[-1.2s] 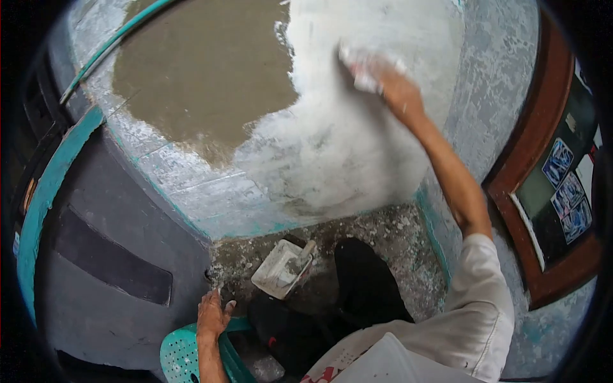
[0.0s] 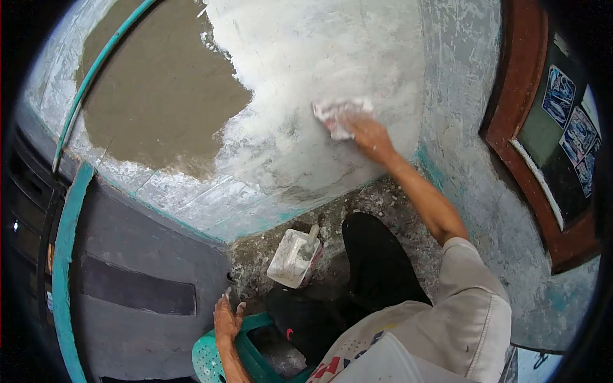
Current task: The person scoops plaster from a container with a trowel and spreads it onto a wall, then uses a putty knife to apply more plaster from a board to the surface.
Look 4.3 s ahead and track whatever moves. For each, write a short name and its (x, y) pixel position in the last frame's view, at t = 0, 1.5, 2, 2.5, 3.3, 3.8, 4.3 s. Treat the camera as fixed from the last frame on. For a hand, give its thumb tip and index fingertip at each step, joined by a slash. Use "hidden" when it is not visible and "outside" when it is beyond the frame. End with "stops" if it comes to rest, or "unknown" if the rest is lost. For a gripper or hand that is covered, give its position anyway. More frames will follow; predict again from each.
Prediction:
white and red crumpled paper sheet: (342, 117) (345, 74) (344, 69) (358, 84) (348, 89) (343, 113) (376, 56)
right hand: (355, 131)/(339, 119) (349, 96)/(339, 77) (361, 88)/(342, 74) (369, 101)/(353, 86) (363, 107)/(345, 94) (355, 131)/(339, 120) (383, 79)/(376, 63)

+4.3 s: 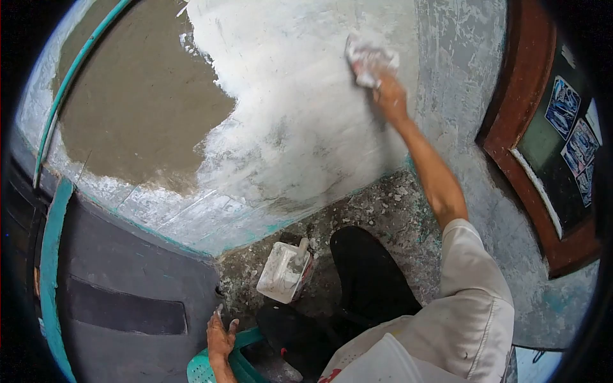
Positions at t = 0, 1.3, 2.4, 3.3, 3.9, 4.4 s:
white and red crumpled paper sheet: (371, 59) (312, 222) (295, 4) outside (303, 125) (284, 122)
left hand: (236, 322)/(219, 307) (234, 316)/(229, 323) (226, 334)/(213, 332) stops
right hand: (377, 85)/(371, 68) (324, 213)/(316, 210) (298, 23)/(282, 15) outside (319, 138)/(299, 130) (297, 143)/(279, 128)

